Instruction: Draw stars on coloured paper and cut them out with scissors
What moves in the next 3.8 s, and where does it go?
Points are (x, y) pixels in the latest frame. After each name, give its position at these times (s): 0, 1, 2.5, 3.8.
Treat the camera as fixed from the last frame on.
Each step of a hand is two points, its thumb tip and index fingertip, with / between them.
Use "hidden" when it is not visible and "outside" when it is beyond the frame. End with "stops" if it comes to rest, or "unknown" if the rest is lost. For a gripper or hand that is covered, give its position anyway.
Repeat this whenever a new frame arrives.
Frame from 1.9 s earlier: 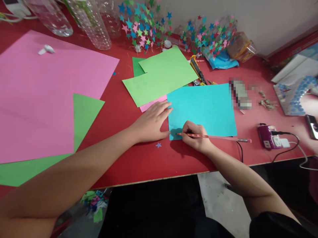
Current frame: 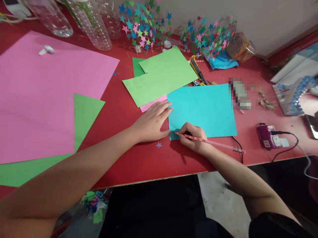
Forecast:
pink pencil: (209, 142) (214, 143) (214, 129) (182, 120)
left hand: (171, 131)/(174, 110) (170, 131)/(174, 110) (170, 129)/(174, 110) (176, 121)/(168, 126)
right hand: (180, 135)/(182, 137) (184, 134)/(187, 136) (194, 114)/(194, 111) (192, 108)/(189, 96)

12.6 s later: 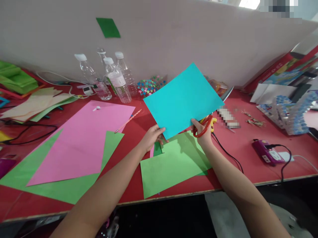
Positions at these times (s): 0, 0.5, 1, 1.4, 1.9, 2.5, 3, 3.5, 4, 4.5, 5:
turquoise paper sheet: (184, 101) (138, 70) (156, 73) (156, 77) (166, 83) (162, 102) (170, 106) (166, 104) (171, 106) (166, 110) (175, 111)
red and yellow scissors: (208, 121) (182, 134) (180, 137) (179, 136) (178, 136) (178, 136) (179, 137) (176, 136) (178, 137) (179, 135) (177, 138)
left hand: (168, 128)/(166, 129) (144, 113)/(142, 115) (153, 117)/(151, 121) (153, 116)/(152, 120) (159, 120)/(157, 124) (157, 120)/(157, 121) (154, 118)/(152, 121) (153, 117)/(150, 121) (156, 119)/(154, 123) (160, 122)/(158, 131) (150, 115)/(151, 118)
right hand: (191, 118)/(196, 122) (176, 142)/(185, 140) (173, 142)/(183, 145) (171, 138)/(182, 146) (171, 138)/(180, 145) (171, 138)/(180, 146) (170, 140)/(178, 147) (174, 144)/(177, 146) (175, 144)/(178, 147) (180, 142)/(182, 145) (176, 144)/(177, 148)

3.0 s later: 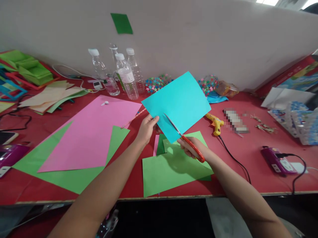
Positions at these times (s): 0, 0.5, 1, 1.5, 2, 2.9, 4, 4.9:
turquoise paper sheet: (177, 106) (174, 103) (179, 106) (173, 109) (182, 110) (183, 122) (189, 125) (189, 125)
turquoise paper strip: hidden hidden hidden hidden hidden (172, 146) (160, 116) (165, 116)
red and yellow scissors: (184, 138) (182, 137) (183, 138) (185, 136) (183, 139) (181, 138) (200, 117) (212, 115)
left hand: (161, 116)/(159, 120) (160, 115)/(157, 119) (163, 118)/(161, 122) (167, 121)/(164, 130) (157, 113)/(157, 116) (167, 121)/(165, 126) (158, 113)/(158, 114) (171, 128)/(172, 121)
right hand: (176, 139)/(183, 148) (179, 144)/(182, 147) (180, 144)/(183, 147) (185, 143)/(187, 146) (181, 144)/(182, 149) (175, 140)/(183, 147) (195, 121)/(200, 127) (210, 117)/(210, 121)

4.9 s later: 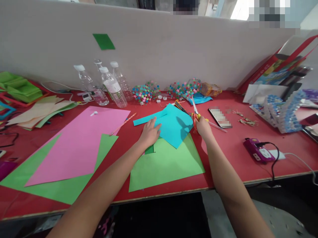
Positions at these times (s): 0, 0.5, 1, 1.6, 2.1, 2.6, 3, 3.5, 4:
turquoise paper sheet: (175, 125) (173, 125) (169, 118) (111, 89) (83, 140) (79, 145) stops
red and yellow scissors: (195, 114) (193, 114) (199, 110) (213, 113) (200, 113) (196, 115) (191, 114) (191, 114) (183, 117)
light green paper sheet: (168, 164) (168, 164) (168, 164) (168, 164) (168, 164) (168, 164) (169, 162) (166, 151) (153, 106)
left hand: (159, 130)/(160, 124) (166, 142)/(166, 131) (166, 131)/(167, 130) (84, 103)/(86, 95) (72, 163)/(84, 156) (150, 153)/(152, 144) (147, 168)/(146, 155) (143, 149)/(145, 150) (128, 123)/(128, 120)
right hand: (193, 116)/(195, 120) (191, 116)/(193, 120) (196, 111)/(194, 113) (203, 110)/(200, 110) (189, 115)/(190, 116) (187, 115)/(189, 118) (182, 117)/(185, 120) (183, 117)/(187, 120) (175, 123)/(183, 125)

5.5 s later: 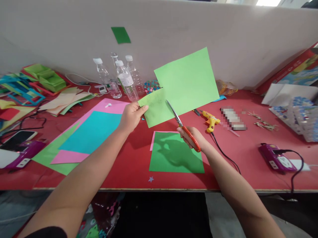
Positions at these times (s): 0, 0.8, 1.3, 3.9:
red and yellow scissors: (183, 128) (183, 129) hidden (199, 117)
light green paper sheet: (183, 86) (173, 108) (176, 106) (176, 106)
small light green paper piece: hidden hidden (160, 124) (170, 110)
left hand: (150, 107)/(152, 105) (159, 117)/(160, 118) (156, 123)/(156, 124) (173, 127)/(174, 122)

